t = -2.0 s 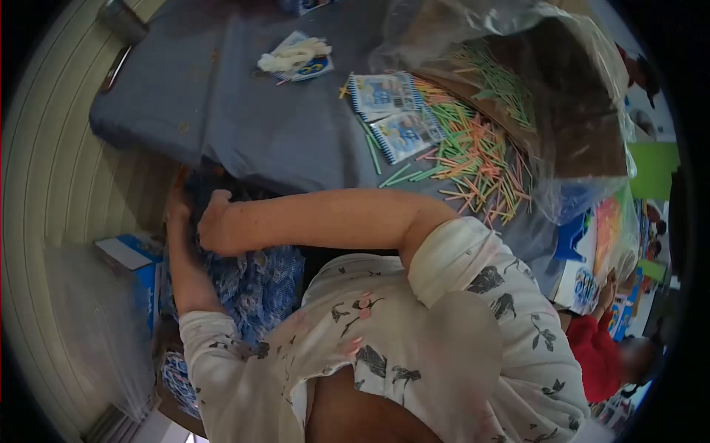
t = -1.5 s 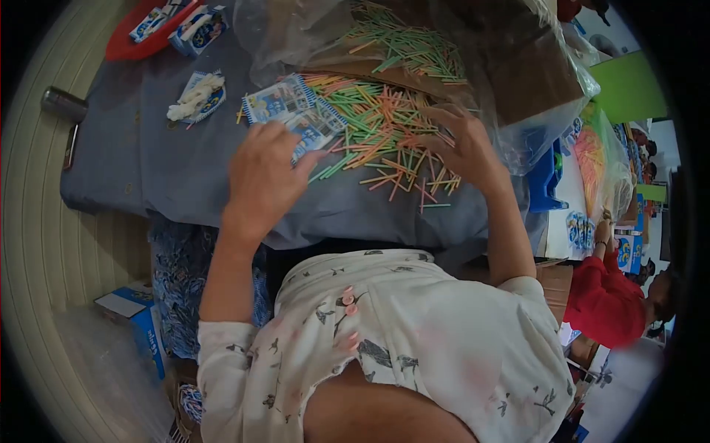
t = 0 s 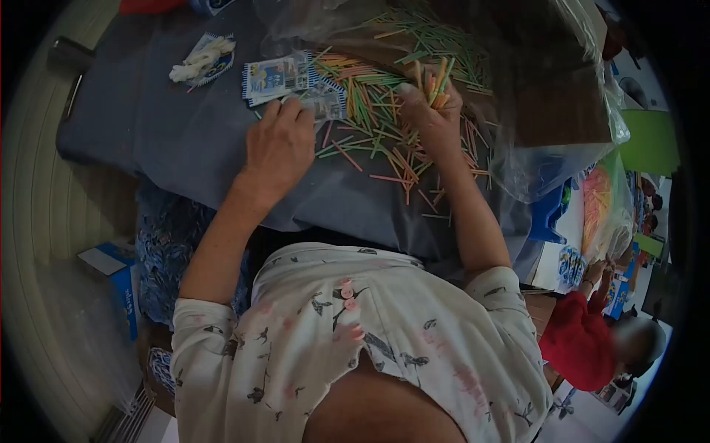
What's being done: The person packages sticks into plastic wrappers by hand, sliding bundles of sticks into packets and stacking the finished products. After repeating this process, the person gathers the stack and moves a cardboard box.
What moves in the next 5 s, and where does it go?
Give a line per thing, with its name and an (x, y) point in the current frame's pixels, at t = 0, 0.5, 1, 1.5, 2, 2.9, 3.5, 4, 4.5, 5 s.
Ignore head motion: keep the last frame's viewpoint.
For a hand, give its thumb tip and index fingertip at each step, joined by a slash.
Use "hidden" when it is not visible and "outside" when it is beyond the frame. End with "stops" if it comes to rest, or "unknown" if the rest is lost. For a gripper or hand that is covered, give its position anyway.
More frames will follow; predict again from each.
blue and white plastic packet: (319, 105) (315, 106) (319, 114) (354, 106) (365, 108) (404, 100) (236, 117) (199, 145) stops
blue and white plastic packet: hidden hidden hidden hidden hidden (304, 111) (304, 111) (314, 98) (328, 104) (330, 107)
bundle of colored sticks: (434, 85) (418, 103) (413, 99) (464, 81) (498, 93) (439, 99) hidden hidden hidden hidden
bundle of colored sticks: hidden hidden hidden hidden hidden hidden hidden hidden (413, 93) (421, 116)
left hand: (303, 126)/(304, 120) (296, 126)/(300, 119) (296, 126)/(299, 112) (336, 121)/(338, 109) (356, 126)/(355, 113) (402, 118)/(402, 104) (240, 133)/(243, 109) (307, 131)/(310, 109) (318, 129)/(316, 126) (312, 136)/(315, 133)
right hand: (406, 85)/(405, 77) (390, 105)/(390, 97) (389, 96)/(381, 90) (453, 73)/(429, 66) (491, 74)/(483, 84) (475, 58)/(424, 28) (441, 89)/(436, 66) (379, 85)/(349, 57) (415, 109)/(414, 100) (428, 124)/(413, 101)

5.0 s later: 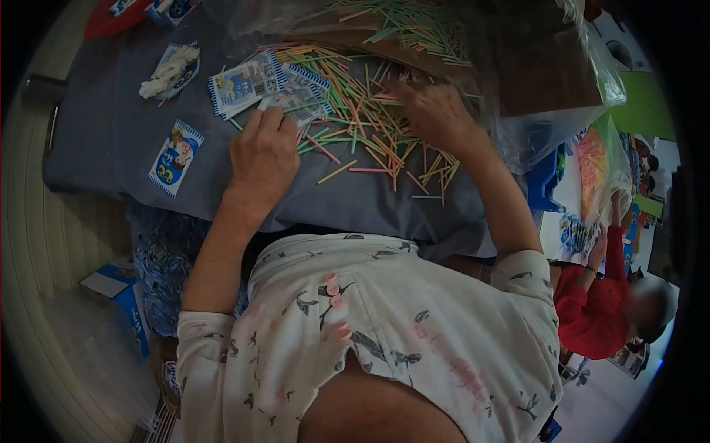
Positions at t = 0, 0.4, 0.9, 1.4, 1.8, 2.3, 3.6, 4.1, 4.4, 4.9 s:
blue and white plastic packet: (295, 101) (285, 112) (291, 113) (286, 102) (344, 99) (340, 96) (339, 98) (337, 93) (340, 94) (350, 92)
bundle of colored sticks: (397, 96) (418, 69) (429, 63) (405, 83) (461, 77) (433, 89) (414, 58) (441, 82) (429, 88) (414, 78)
left hand: (285, 132)/(287, 129) (274, 135)/(277, 130) (273, 135)/(277, 126) (270, 128)/(270, 117) (322, 119)/(320, 106) (331, 117)/(321, 110) (325, 124)/(320, 113) (320, 120)/(315, 105) (326, 117)/(326, 101) (334, 113)/(332, 103)
right hand: (406, 104)/(387, 81) (411, 86)/(405, 69) (392, 66)/(390, 64) (368, 78)/(361, 76) (436, 39)/(410, 39) (436, 55)/(375, 42) (401, 23)/(342, 42) (465, 60)/(398, 40) (422, 60)/(369, 55) (384, 44)/(330, 64)

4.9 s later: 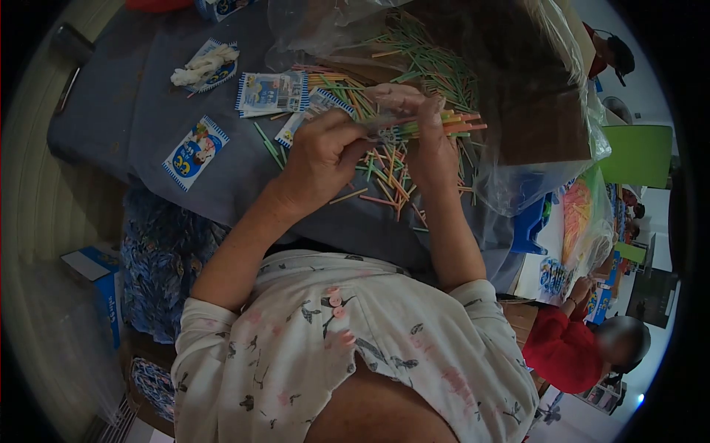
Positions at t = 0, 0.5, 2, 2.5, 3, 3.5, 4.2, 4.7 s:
blue and white plastic packet: (383, 126) (379, 128) (403, 117) (288, 144) (229, 147) stops
blue and white plastic packet: (313, 113) (313, 113) (313, 113) (313, 113) (328, 114) (331, 124) (329, 115) (324, 124)
bundle of colored sticks: (442, 125) (446, 140) hidden hidden hidden hidden hidden hidden
bundle of colored sticks: hidden hidden hidden hidden hidden (427, 165) (459, 131) (458, 137)
left hand: (362, 143)/(364, 133) (371, 153)/(356, 150) (381, 132)/(392, 125) (278, 153)/(285, 126) (327, 148)/(328, 132) (321, 151)/(321, 149) (319, 138)/(321, 134) (309, 141)/(313, 132)
right hand: (425, 93)/(372, 98) (470, 137)/(410, 107) (439, 79)/(396, 53) (370, 109)/(356, 85) (440, 174)/(437, 126) (436, 173)/(425, 147) (429, 121)/(424, 118) (430, 120)/(418, 110)

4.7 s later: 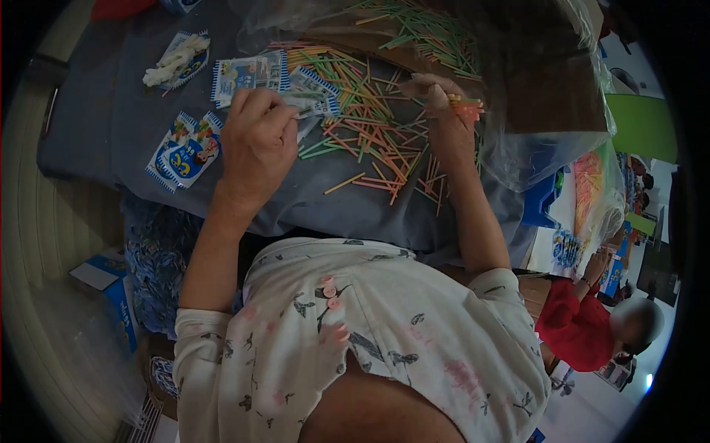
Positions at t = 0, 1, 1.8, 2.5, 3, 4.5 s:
blue and white plastic packet: (307, 103) (342, 95) (211, 134) (196, 149) stops
blue and white plastic packet: hidden hidden (299, 108) (302, 88) (308, 96) (311, 103)
bundle of colored sticks: (460, 106) (387, 86) hidden hidden hidden hidden
left hand: (292, 124)/(295, 114) (343, 115)/(342, 98) (210, 122)/(206, 103) (300, 119)/(300, 106) (301, 122)/(294, 126) (294, 124)/(292, 122)
right hand: (426, 89)/(412, 78) (350, 102)/(320, 61) (455, 135)/(442, 103) (341, 109)/(352, 75) (389, 132)/(368, 71) (377, 92)/(368, 83)

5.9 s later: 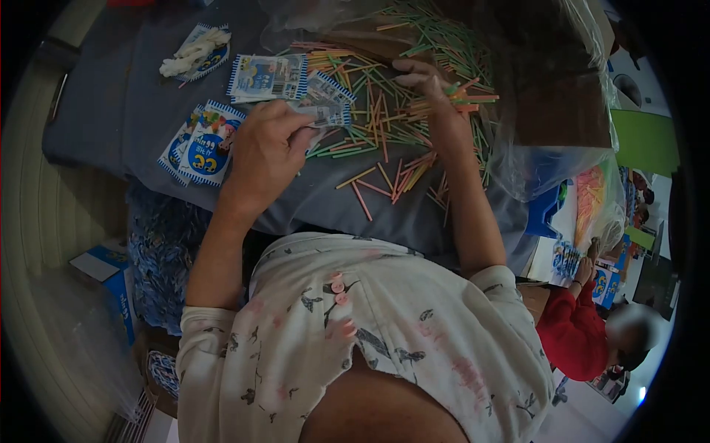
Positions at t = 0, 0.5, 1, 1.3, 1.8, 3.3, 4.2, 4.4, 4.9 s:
blue and white plastic packet: (319, 113) (397, 111) (399, 116) (389, 110) (389, 112) hidden (220, 145) stops
blue and white plastic packet: hidden (320, 94) (320, 94) (320, 94) (320, 94) (320, 94) (337, 99) stops
bundle of colored sticks: (453, 100) (496, 119) (495, 154) (482, 135) (465, 114) hidden hidden hidden hidden
left hand: (308, 134)/(308, 122) (380, 126)/(381, 113) (381, 125)/(380, 112) (374, 126)/(375, 110) (379, 124)/(381, 111) (282, 127)/(286, 93) (327, 131)/(319, 129) (327, 136)/(319, 132) (333, 131)/(326, 122)
right hand: (425, 78)/(402, 79) (526, 103)/(454, 70) (491, 144)/(436, 97) (480, 129)/(415, 94) (476, 100)/(403, 86) (427, 143)/(422, 103) (373, 134)/(373, 100) (394, 121)/(392, 86) (390, 112)/(387, 96)

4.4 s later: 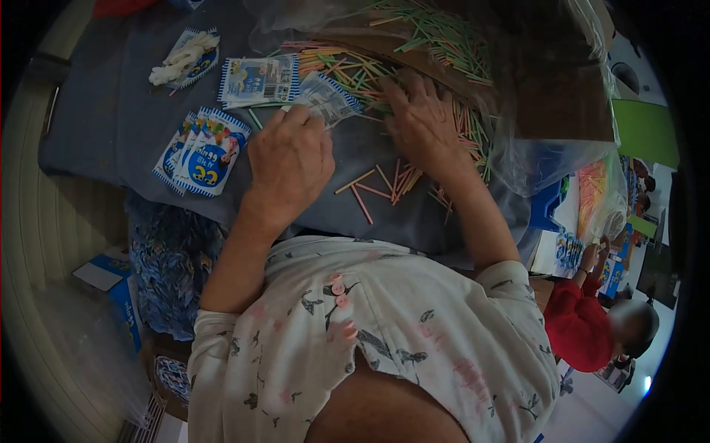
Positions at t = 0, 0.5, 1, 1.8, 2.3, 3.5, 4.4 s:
blue and white plastic packet: (325, 102) (330, 104) (324, 114) (339, 120) (327, 127) (388, 106) (384, 99)
bundle of colored sticks: hidden (380, 88) (444, 87) (428, 95) (465, 80) (473, 106) (432, 95)
left hand: (322, 139)/(314, 135) (328, 133)/(321, 124) (320, 146)/(321, 136) (316, 139)/(314, 135) (308, 149)/(306, 142) (375, 132)/(361, 125) (379, 119)/(382, 102)
right hand: (391, 119)/(388, 83) (386, 110)/(383, 93) (428, 100)/(425, 97) (431, 105)/(428, 88) (451, 67)/(439, 51) (483, 77)/(437, 71) (419, 81)/(384, 58)

